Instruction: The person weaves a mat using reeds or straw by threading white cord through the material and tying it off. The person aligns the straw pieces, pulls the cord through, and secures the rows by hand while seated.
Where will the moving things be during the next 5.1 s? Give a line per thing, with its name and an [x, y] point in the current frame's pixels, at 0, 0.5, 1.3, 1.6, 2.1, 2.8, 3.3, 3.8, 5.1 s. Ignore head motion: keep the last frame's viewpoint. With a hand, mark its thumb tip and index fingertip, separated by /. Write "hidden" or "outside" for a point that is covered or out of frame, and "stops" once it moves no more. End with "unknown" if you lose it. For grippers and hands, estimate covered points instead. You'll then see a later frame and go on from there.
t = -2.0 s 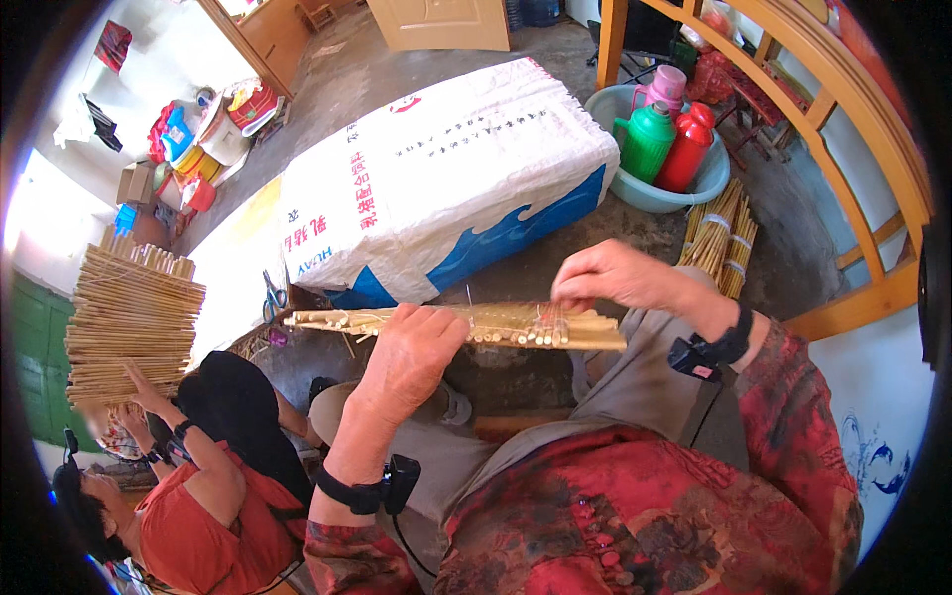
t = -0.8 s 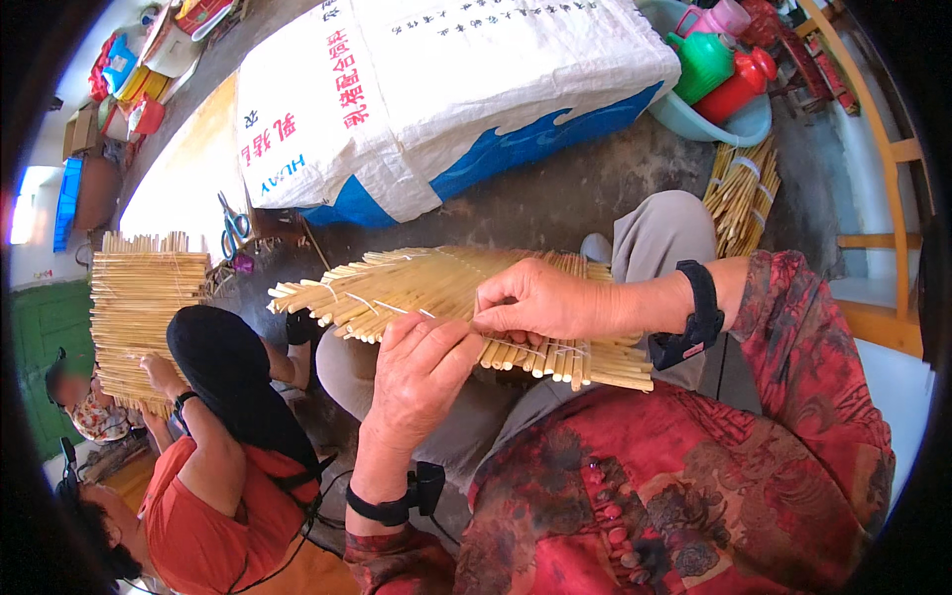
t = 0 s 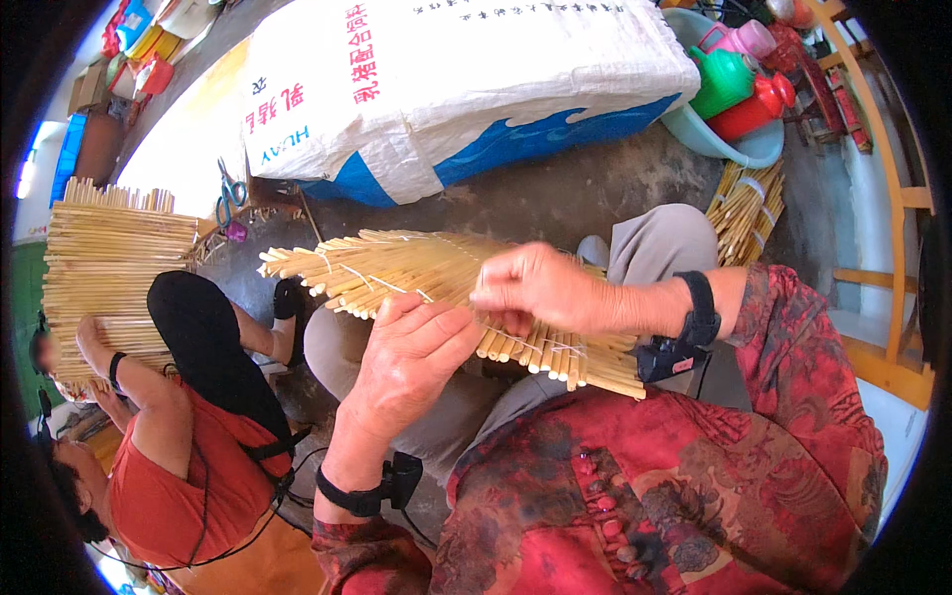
white cord with needle: [478, 309] [511, 210] [479, 310] [493, 253] [473, 187] [462, 219] [456, 243] [461, 253] [462, 253]
left hand: [458, 359]/[472, 335] [447, 342]/[461, 321] [441, 344]/[438, 312] [445, 353]/[458, 332] [455, 369]/[464, 348] [411, 357]/[414, 349] [416, 364]/[419, 350] stops
right hand: [480, 268]/[493, 288] [545, 34]/[526, 51] [496, 305]/[493, 304] [488, 256]/[481, 289] [475, 250]/[494, 292] [493, 299]/[480, 300] [497, 326]/[480, 316] [504, 332]/[482, 340] [501, 323]/[484, 336]

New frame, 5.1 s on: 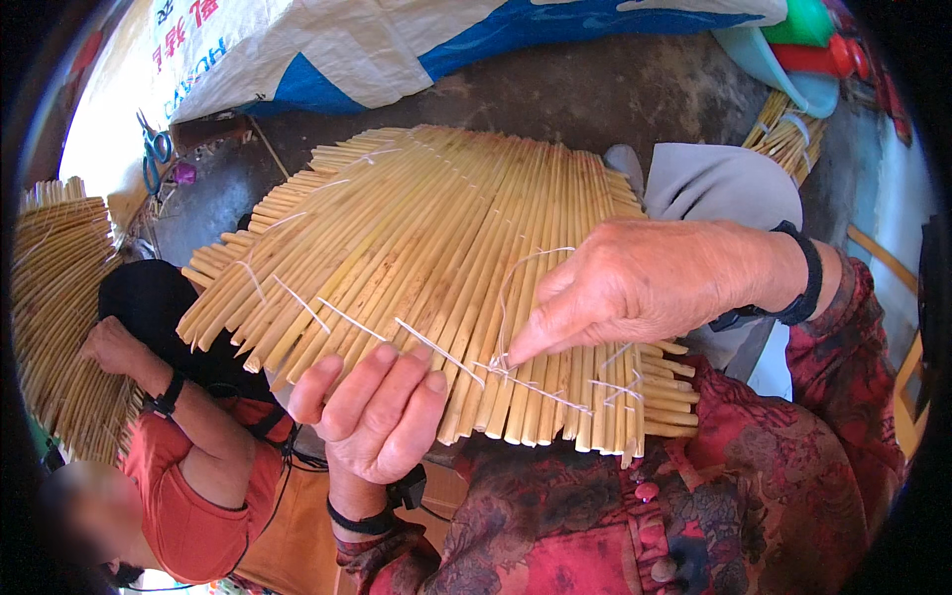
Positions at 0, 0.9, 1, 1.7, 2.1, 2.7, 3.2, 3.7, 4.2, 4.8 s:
woven reed mat: [449, 260] [419, 277] [405, 279] [466, 295] [452, 304] [443, 312] [481, 252] [489, 169] [423, 286] [438, 244]
white cord with needle: [507, 283] [505, 308] [500, 295] [573, 216] [573, 191] [569, 194] [552, 205] [537, 215] [521, 226] hidden
left hand: [431, 391]/[439, 381] [439, 367]/[446, 350] [432, 350]/[439, 330] [456, 256]/[435, 231] [459, 270]/[427, 261] [441, 264]/[421, 263] [398, 202]/[392, 137] [366, 186]/[368, 143] [436, 286]/[432, 259] [442, 316]/[457, 305]
right hand: [558, 366]/[525, 365] [579, 336]/[568, 327] [584, 314]/[567, 310] [626, 220]/[574, 223] [645, 195]/[573, 222] [631, 215]/[568, 239] [610, 179]/[636, 154] [646, 83]/[624, 77] [596, 260]/[586, 257] [583, 281]/[568, 272]

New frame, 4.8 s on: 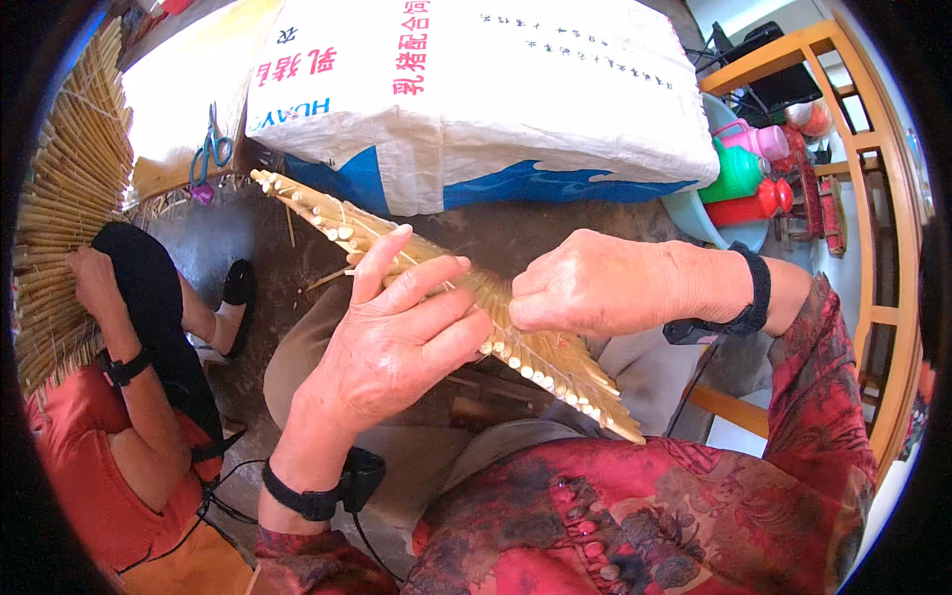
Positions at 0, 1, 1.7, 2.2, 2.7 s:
woven reed mat: [473, 290] [469, 309] [455, 335] [434, 316] [425, 310]
white cord with needle: hidden [515, 314] [527, 383] [482, 370] [454, 375]
left hand: [460, 342]/[477, 330] [427, 329]/[440, 316] [395, 378]/[426, 353] [375, 396]/[403, 372] [377, 400]/[395, 376]
right hand: [552, 332]/[545, 323] [573, 330]/[568, 338] [568, 395]/[552, 384] [507, 383]/[505, 371] [497, 387]/[469, 386]

